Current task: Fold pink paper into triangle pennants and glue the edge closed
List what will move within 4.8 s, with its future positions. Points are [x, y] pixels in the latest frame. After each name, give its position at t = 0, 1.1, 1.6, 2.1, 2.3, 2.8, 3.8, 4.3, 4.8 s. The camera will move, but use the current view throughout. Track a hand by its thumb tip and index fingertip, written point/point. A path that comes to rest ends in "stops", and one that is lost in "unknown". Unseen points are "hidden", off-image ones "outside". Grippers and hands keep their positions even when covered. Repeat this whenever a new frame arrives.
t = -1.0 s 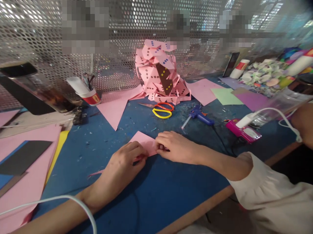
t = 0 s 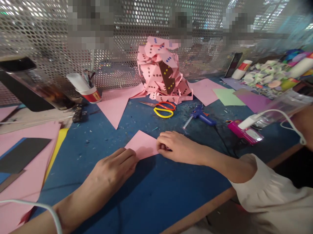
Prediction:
left hand: [135, 163]/[140, 163] [111, 178]/[118, 173] [104, 180]/[113, 173] [97, 180]/[104, 173] [97, 180]/[102, 174] [117, 167]/[120, 165] [118, 163]/[123, 162] [110, 166]/[122, 161] [96, 172]/[119, 165]

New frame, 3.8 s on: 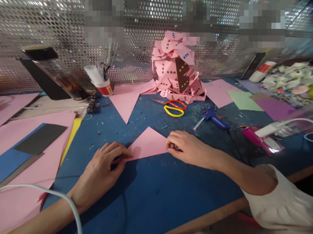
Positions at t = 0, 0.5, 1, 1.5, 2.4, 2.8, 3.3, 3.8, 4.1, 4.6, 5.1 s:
left hand: [127, 157]/[131, 157] [120, 159]/[131, 156] [106, 163]/[128, 159] [123, 167]/[138, 160] [122, 167]/[134, 159] [122, 167]/[135, 161] stops
right hand: [170, 148]/[171, 151] [170, 148]/[171, 151] [170, 148]/[170, 150] [172, 147]/[172, 150] [187, 144]/[186, 147] [191, 143]/[191, 146] [192, 139]/[192, 141] [177, 146]/[179, 147] [175, 146]/[179, 147] [175, 146]/[179, 147] [172, 151]/[173, 150]

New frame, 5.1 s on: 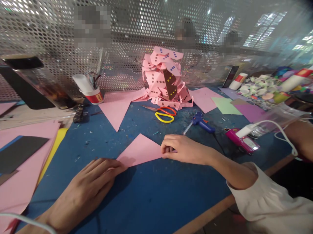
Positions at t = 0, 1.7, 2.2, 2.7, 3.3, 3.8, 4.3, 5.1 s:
pink paper triangle with folded edge: [141, 150] [129, 140] [151, 152] [146, 149] [149, 149] [148, 155] [147, 159] [144, 157]
blue hot glue gun: [198, 120] [198, 120] [198, 120] [198, 120] [198, 120] [200, 117] [198, 119] [174, 124]
left hand: [114, 177]/[126, 169] [142, 156]/[144, 161] [150, 162]/[142, 170] [145, 156]/[137, 162] [146, 161]/[141, 154] unknown
right hand: [163, 157]/[165, 156] [155, 165]/[156, 161] [163, 138]/[166, 148] [159, 144]/[167, 148] [160, 142]/[165, 146] [200, 119]/[201, 114] [204, 125]/[203, 117] [167, 137]/[167, 138]

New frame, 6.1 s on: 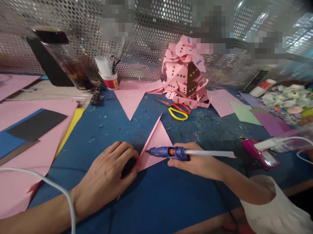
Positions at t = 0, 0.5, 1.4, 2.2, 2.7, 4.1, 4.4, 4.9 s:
blue hot glue gun: [170, 153] [168, 155] [166, 159] [167, 155] [169, 151] [172, 140] [172, 138] [173, 135]
right hand: [168, 163]/[175, 162] [166, 165]/[175, 164] [164, 169]/[174, 166] [166, 164]/[174, 162] [166, 160]/[176, 158] [170, 147]/[179, 149] [170, 145]/[179, 147] [170, 142]/[176, 143]

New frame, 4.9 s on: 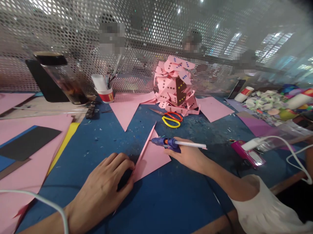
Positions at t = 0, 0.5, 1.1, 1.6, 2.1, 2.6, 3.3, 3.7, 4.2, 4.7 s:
blue hot glue gun: [167, 142] [167, 141] [190, 124] [194, 134] stops
left hand: [134, 173]/[134, 171] [134, 173]/[134, 172] [135, 173]/[137, 167] [136, 174]/[142, 165] [136, 173]/[141, 164] [135, 174]/[144, 159] [135, 174]/[146, 157] [135, 175]/[146, 160] [134, 176]/[145, 162] [134, 175]/[143, 164]
right hand: [165, 149]/[171, 150] [164, 147]/[167, 146] [185, 132]/[187, 129] [197, 140]/[199, 134] [162, 141]/[151, 142] [157, 143]/[149, 143] [153, 149]/[145, 150] [156, 143]/[146, 142] [157, 141]/[148, 141] [158, 139]/[150, 138]

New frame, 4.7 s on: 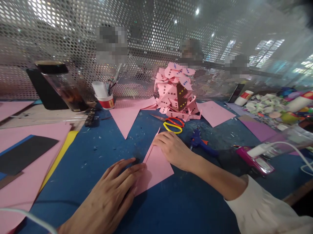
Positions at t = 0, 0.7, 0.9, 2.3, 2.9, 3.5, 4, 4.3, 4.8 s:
pink paper triangle with folded edge: [153, 169] [153, 169] [153, 169] [153, 170] [153, 170] [152, 172] [151, 176] [150, 177] [153, 170]
left hand: [135, 188]/[145, 174] [137, 189]/[147, 170] [137, 190]/[147, 170] [138, 188]/[148, 170] [135, 190]/[145, 179] [138, 192]/[145, 184] [137, 192]/[142, 189] [137, 191]/[142, 190] [137, 193]/[142, 193]
right hand: [160, 146]/[152, 146] [161, 144]/[152, 144] [162, 143]/[152, 141] [156, 157]/[147, 159] [155, 158]/[146, 160] [153, 161]/[145, 164] [149, 169]/[141, 172] [149, 170]/[141, 172] [161, 147]/[152, 149]

